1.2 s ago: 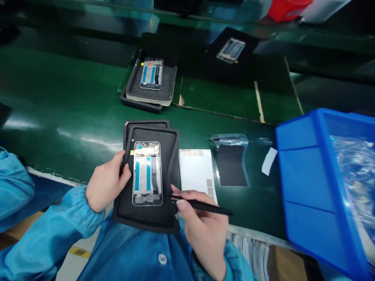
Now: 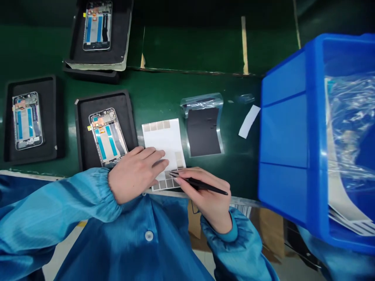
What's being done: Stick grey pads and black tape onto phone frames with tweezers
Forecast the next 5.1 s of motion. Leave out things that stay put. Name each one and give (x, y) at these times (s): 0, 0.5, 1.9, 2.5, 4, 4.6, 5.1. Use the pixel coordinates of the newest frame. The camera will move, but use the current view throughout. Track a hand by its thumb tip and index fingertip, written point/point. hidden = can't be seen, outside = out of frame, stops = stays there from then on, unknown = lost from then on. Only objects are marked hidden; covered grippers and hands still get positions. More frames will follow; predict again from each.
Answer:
black tweezers: (199, 183) (200, 182) (132, 163) (126, 128) (121, 118) stops
small grey pad: (169, 175) (169, 175) (103, 167) (103, 137) (107, 129) stops
left hand: (158, 178)/(168, 161) (157, 178)/(168, 162) (101, 162)/(103, 166) (94, 141)/(95, 132) (100, 142)/(97, 130) (100, 143)/(97, 130) (100, 143)/(105, 128)
right hand: (178, 178)/(178, 177) (179, 177)/(180, 175) (114, 165)/(117, 160) (110, 131)/(114, 130) (106, 123)/(112, 123) (106, 123)/(112, 123) (108, 120)/(113, 120)

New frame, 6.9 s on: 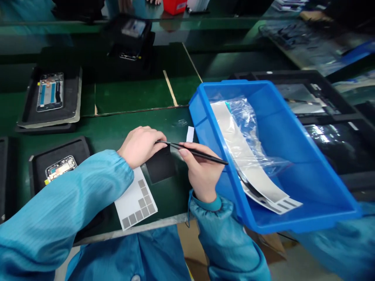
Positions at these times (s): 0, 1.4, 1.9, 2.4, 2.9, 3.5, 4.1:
black tweezers: (197, 153) (86, 159) (72, 158) (73, 158) (74, 159) (96, 160) (143, 176)
black tray with phone frame: (64, 183) (64, 183) (64, 183) (64, 183) (64, 183) (64, 183) outside
left hand: (165, 143)/(164, 143) (47, 179)/(54, 170) (54, 183)/(59, 172) (54, 183)/(59, 172) (54, 183)/(59, 171) (49, 187)/(54, 171) outside
right hand: (180, 148)/(184, 144) (65, 165)/(76, 165) (52, 167)/(66, 165) (57, 166)/(66, 166) (58, 166)/(66, 166) (82, 161)/(91, 159) (126, 175)/(132, 174)

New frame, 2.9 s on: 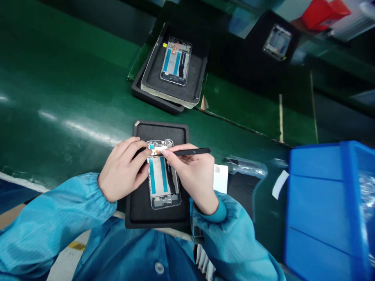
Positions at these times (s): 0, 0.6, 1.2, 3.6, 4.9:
black tweezers: (187, 152) (245, 180) (276, 221) hidden (266, 220)
black tray with phone frame: (160, 175) (160, 175) (64, 128) (51, 117) (51, 117)
black tray with phone frame: (278, 42) (278, 42) (278, 42) (277, 111) (162, 187)
left hand: (147, 162)/(152, 151) (142, 164)/(150, 149) (53, 96)/(48, 75) (219, 107)/(214, 108) (214, 203)/(218, 190)
right hand: (163, 150)/(167, 152) (213, 166)/(217, 167) (254, 207)/(248, 205) outside (242, 214)/(243, 208)

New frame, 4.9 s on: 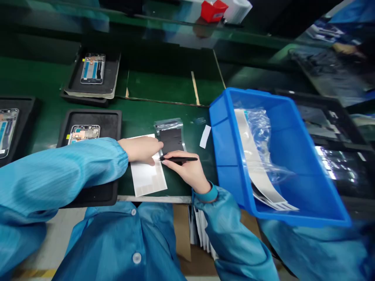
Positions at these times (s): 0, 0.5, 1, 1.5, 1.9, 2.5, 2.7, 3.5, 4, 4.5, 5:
black tweezers: (179, 159) (180, 160) (194, 163) (153, 163) (126, 159) (98, 132) (99, 130) (98, 131) (99, 132) (102, 134) (128, 140)
small grey pad: (158, 162) (158, 162) (165, 164) (121, 167) (103, 165) (81, 144) (82, 143) (83, 141) (84, 142) (86, 142) (87, 142)
left hand: (152, 163)/(155, 153) (154, 163)/(156, 154) (149, 167)/(156, 154) (114, 165)/(114, 166) (94, 161)/(95, 161) (62, 158)/(64, 142) (64, 160)/(67, 144) (66, 151)/(71, 137) (66, 152)/(71, 136) (73, 154)/(81, 141) (73, 156)/(85, 147)
right hand: (164, 161)/(165, 157) (164, 162)/(165, 159) (173, 161)/(176, 160) (130, 166)/(136, 160) (105, 162)/(112, 159) (76, 135)/(88, 136) (80, 135)/(89, 136) (81, 135)/(86, 135) (83, 136)/(87, 136) (85, 138)/(89, 137) (109, 142)/(113, 140)

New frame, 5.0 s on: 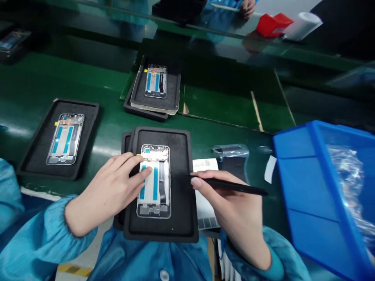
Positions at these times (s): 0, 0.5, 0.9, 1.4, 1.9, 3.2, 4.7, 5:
black tweezers: (230, 185) (298, 209) (307, 201) (320, 194) (325, 200) (342, 188) (181, 157) (180, 157)
left hand: (140, 181)/(150, 170) (145, 180)/(152, 165) (241, 171)/(245, 153) (258, 169)/(253, 164) (266, 172)/(250, 170) (253, 165)/(244, 152) (139, 166)/(147, 157) (138, 168)/(149, 157)
right hand: (192, 177)/(197, 175) (273, 195)/(267, 189) (287, 187)/(280, 183) (300, 184)/(296, 179) (297, 187)/(304, 184) (315, 174)/(306, 170) (159, 153)/(161, 155) (159, 154)/(160, 156)

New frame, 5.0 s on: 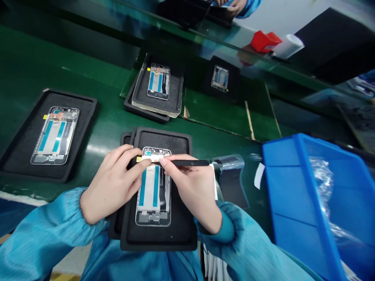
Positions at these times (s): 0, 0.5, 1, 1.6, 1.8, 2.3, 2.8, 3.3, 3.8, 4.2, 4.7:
black tweezers: (184, 162) (236, 192) (270, 245) (292, 213) (296, 208) (291, 203) (254, 219) (252, 217) (254, 220) (259, 223) (295, 252)
black tray with phone frame: (159, 188) (159, 189) (138, 178) (52, 132) stops
small grey pad: hidden hidden hidden (216, 210) (216, 210) (216, 210) (216, 210) (216, 210) (216, 210) (219, 213) (221, 228)
left hand: (138, 172)/(150, 160) (137, 171)/(133, 159) (108, 149)/(105, 144) (71, 93)/(56, 94) (191, 150)/(185, 140) (225, 171)/(226, 159) (207, 209)/(214, 195) (203, 212)/(213, 198) (204, 211)/(214, 198) (203, 210)/(213, 197) (225, 230)/(225, 233)
right hand: (162, 158)/(163, 160) (208, 178)/(209, 176) (240, 226)/(235, 218) unknown

